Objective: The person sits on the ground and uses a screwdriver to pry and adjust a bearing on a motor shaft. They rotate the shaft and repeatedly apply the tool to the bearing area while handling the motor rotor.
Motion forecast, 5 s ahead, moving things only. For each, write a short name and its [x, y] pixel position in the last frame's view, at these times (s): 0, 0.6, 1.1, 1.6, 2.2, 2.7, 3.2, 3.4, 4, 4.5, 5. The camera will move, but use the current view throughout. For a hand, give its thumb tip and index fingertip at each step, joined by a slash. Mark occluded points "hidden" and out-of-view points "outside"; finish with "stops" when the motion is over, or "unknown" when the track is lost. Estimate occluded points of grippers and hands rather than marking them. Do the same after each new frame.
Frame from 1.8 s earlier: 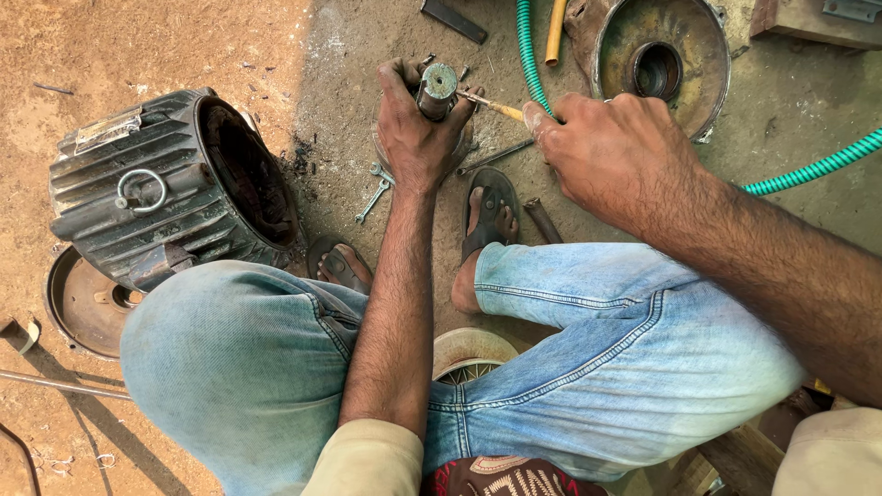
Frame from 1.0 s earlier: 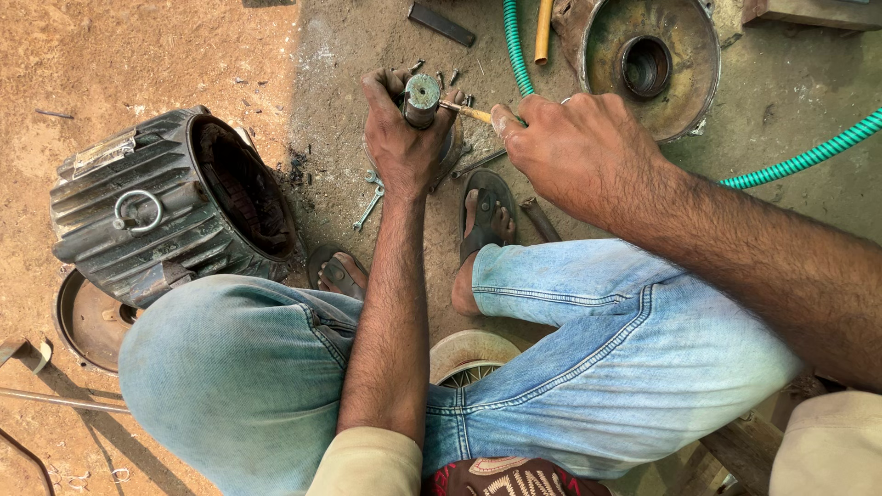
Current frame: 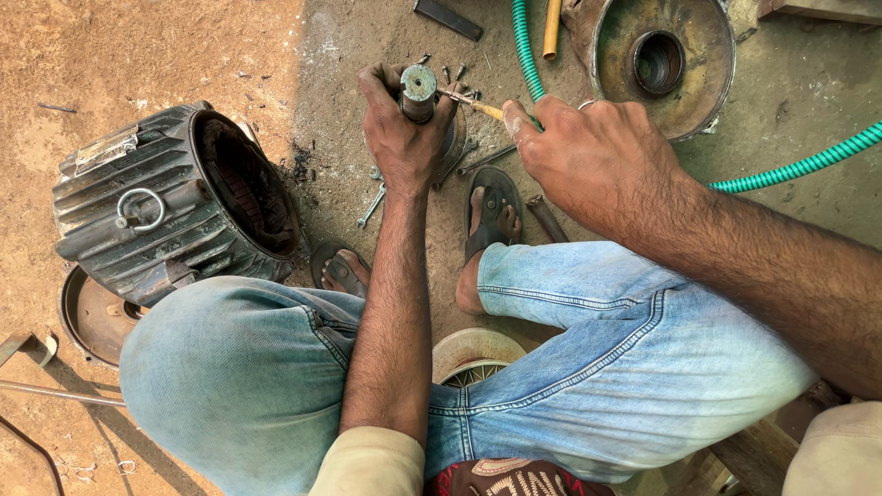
right hand: [540, 144]/[516, 100] [534, 141]/[514, 99] [531, 143]/[512, 104] [545, 149]/[522, 102] [540, 141]/[525, 102] [539, 145]/[525, 106] [535, 140]/[519, 103] [538, 142]/[523, 105] [540, 143]/[534, 115] stops

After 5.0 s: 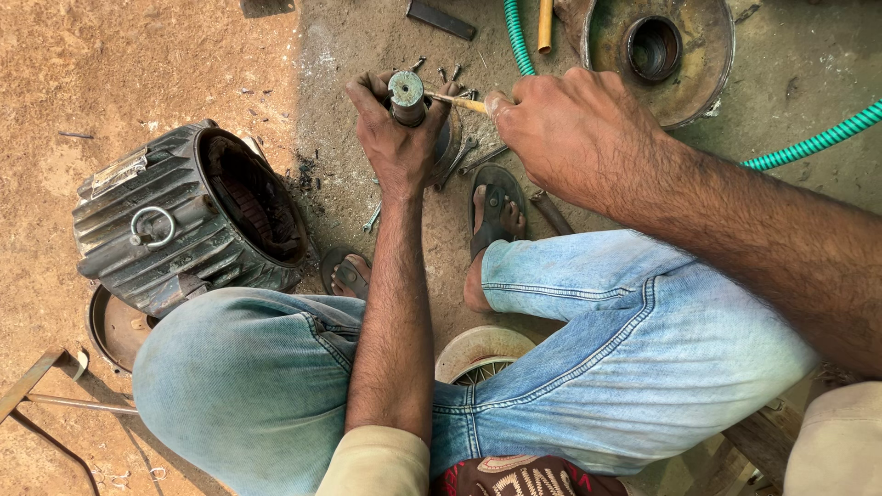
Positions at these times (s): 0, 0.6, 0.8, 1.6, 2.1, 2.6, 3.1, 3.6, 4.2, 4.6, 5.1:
motor rotor with steel shaft and ball bearing: [408, 116] [407, 117] [408, 116] [414, 121] [399, 125] [404, 127] [419, 132] [411, 122] [411, 119] [406, 119] [402, 117]
screwdriver with green handle and yellow sleeve: [482, 107] [521, 90] [515, 111] [513, 106] [516, 67] [531, 88] stops
left hand: [445, 96]/[391, 87] [458, 107]/[391, 79] [461, 114]/[393, 74] [460, 131]/[396, 91] [459, 125]/[384, 97] [463, 131]/[393, 104] [466, 132]/[403, 98] [461, 124]/[387, 84] [464, 126]/[386, 87] [458, 121]/[385, 85] [455, 121]/[380, 87]
right hand: [528, 129]/[525, 109] [557, 129]/[557, 88] [546, 146]/[559, 105] [560, 127]/[558, 79] [548, 79]/[537, 47] [523, 114]/[563, 68] [524, 114]/[562, 68] [524, 110]/[571, 73] [525, 111]/[572, 69] [523, 110]/[572, 69] [522, 108]/[573, 61]

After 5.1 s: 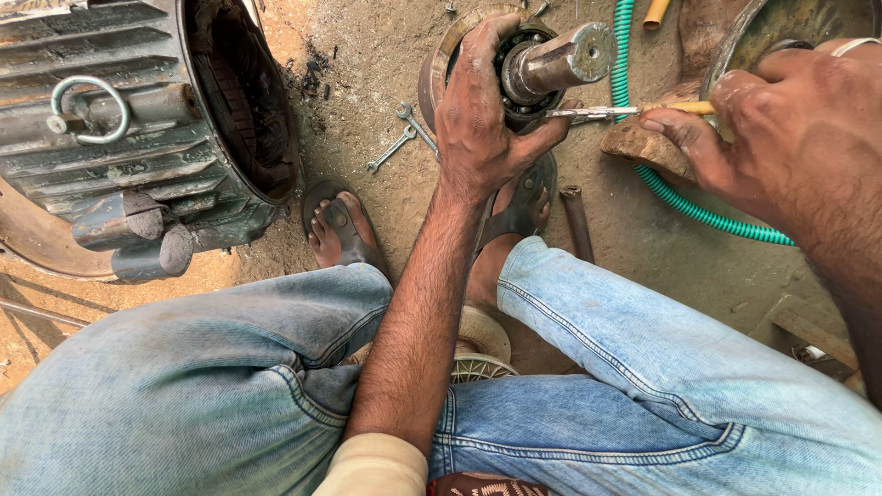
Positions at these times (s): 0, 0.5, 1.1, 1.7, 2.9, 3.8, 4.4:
motor rotor with steel shaft and ball bearing: [515, 76] [520, 78] [523, 81] [534, 80] stops
left hand: [574, 109]/[512, 25] [572, 111]/[516, 25] [572, 114]/[520, 27] [577, 115]/[534, 28] [583, 121]/[538, 36] [594, 109]/[537, 30] [593, 109]/[531, 31]

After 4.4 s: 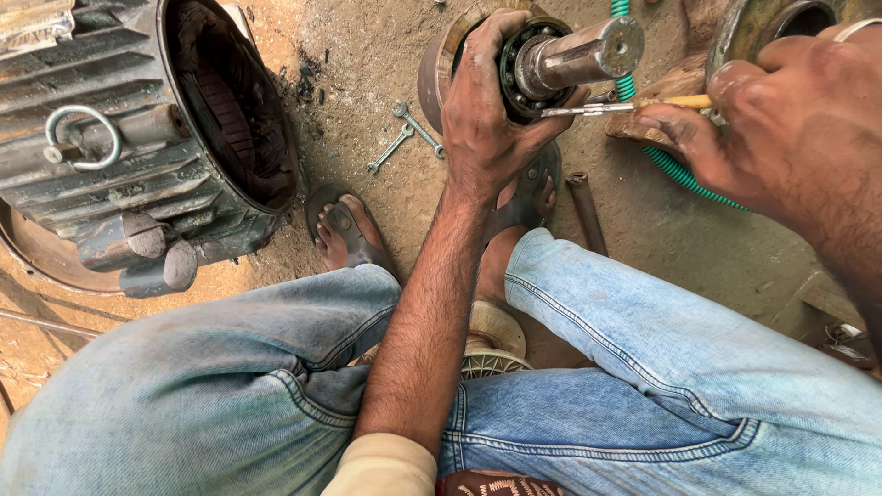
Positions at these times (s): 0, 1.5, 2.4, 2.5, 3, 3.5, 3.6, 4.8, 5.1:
motor rotor with steel shaft and ball bearing: [526, 69] [493, 76] [484, 64] stops
screwdriver with green handle and yellow sleeve: [689, 102] [649, 129] [586, 146] [583, 145] [574, 142] [579, 141] [575, 141] [581, 138] [574, 136]
left hand: [585, 95]/[514, 17] [564, 95]/[482, 20] [553, 87]/[470, 14] stops
right hand: [661, 121]/[742, 82] [656, 167]/[655, 120] [624, 190]/[567, 134] [624, 188]/[570, 133] [625, 181]/[559, 126] [637, 183]/[564, 124] [632, 180]/[564, 124] [629, 182]/[566, 122] [622, 179]/[560, 122]

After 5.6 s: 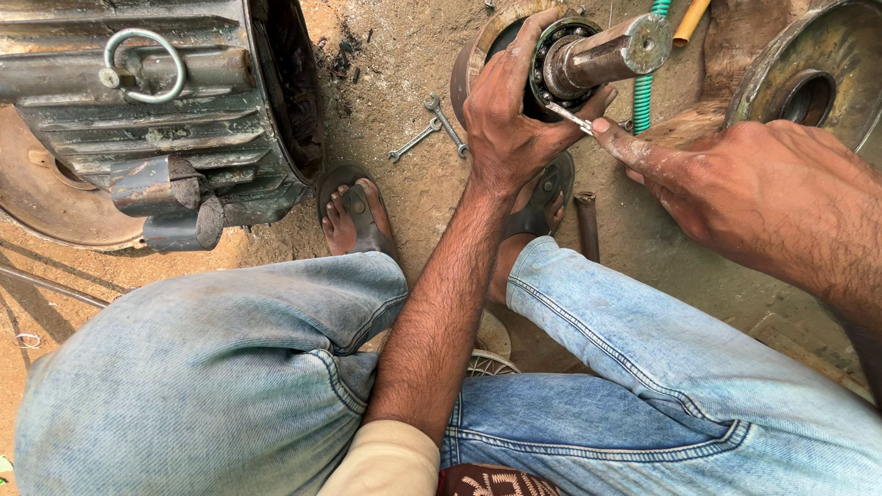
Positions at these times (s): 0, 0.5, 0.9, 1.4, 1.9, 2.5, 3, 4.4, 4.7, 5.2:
screwdriver with green handle and yellow sleeve: [622, 146] [618, 143] [638, 151] [620, 149] [614, 145] [612, 138] [620, 149] [609, 152] [610, 151] [711, 185]
left hand: [613, 97]/[553, 11] [613, 97]/[547, 13] [610, 96]/[543, 16] [612, 95]/[546, 17] [613, 103]/[544, 20] [613, 103]/[546, 22] [612, 101]/[544, 20] [608, 104]/[538, 25] [609, 103]/[541, 25] [598, 111]/[540, 29]
right hand: [658, 190]/[606, 129] [659, 183]/[606, 123] [664, 198]/[621, 141] [664, 196]/[612, 135] [655, 187]/[602, 128] [653, 175]/[600, 110] [659, 188]/[609, 130] [664, 195]/[598, 127] [660, 198]/[603, 134] [711, 212]/[700, 172]

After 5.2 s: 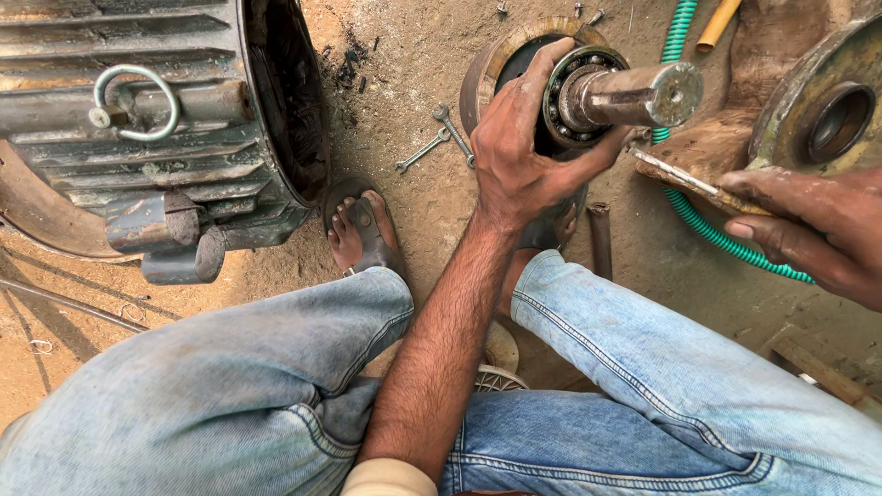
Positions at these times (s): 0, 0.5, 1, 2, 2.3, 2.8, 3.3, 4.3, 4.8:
motor rotor with steel shaft and ball bearing: [568, 96] [577, 101] [574, 106] [590, 104] [593, 101] [594, 100] [596, 99] [586, 100] [589, 125]
screwdriver with green handle and yellow sleeve: [741, 205] [775, 202] [786, 198] [628, 185] [654, 166] [754, 187] [762, 167] [784, 184] [855, 147]
left hand: [622, 134]/[561, 45] [555, 125]/[555, 68] [557, 171]/[550, 64] [582, 140]/[544, 66] [587, 137]/[543, 65] [591, 136]/[543, 64] [593, 135]/[547, 63] [626, 145]/[575, 53] [639, 161]/[579, 80]
right hand: [740, 235]/[730, 189] [758, 222]/[755, 186] [769, 219]/[759, 200] [630, 182]/[626, 162] [653, 178]/[664, 147] [753, 201]/[794, 182] [761, 200]/[784, 145] [799, 211]/[752, 173] [812, 160]/[815, 128]

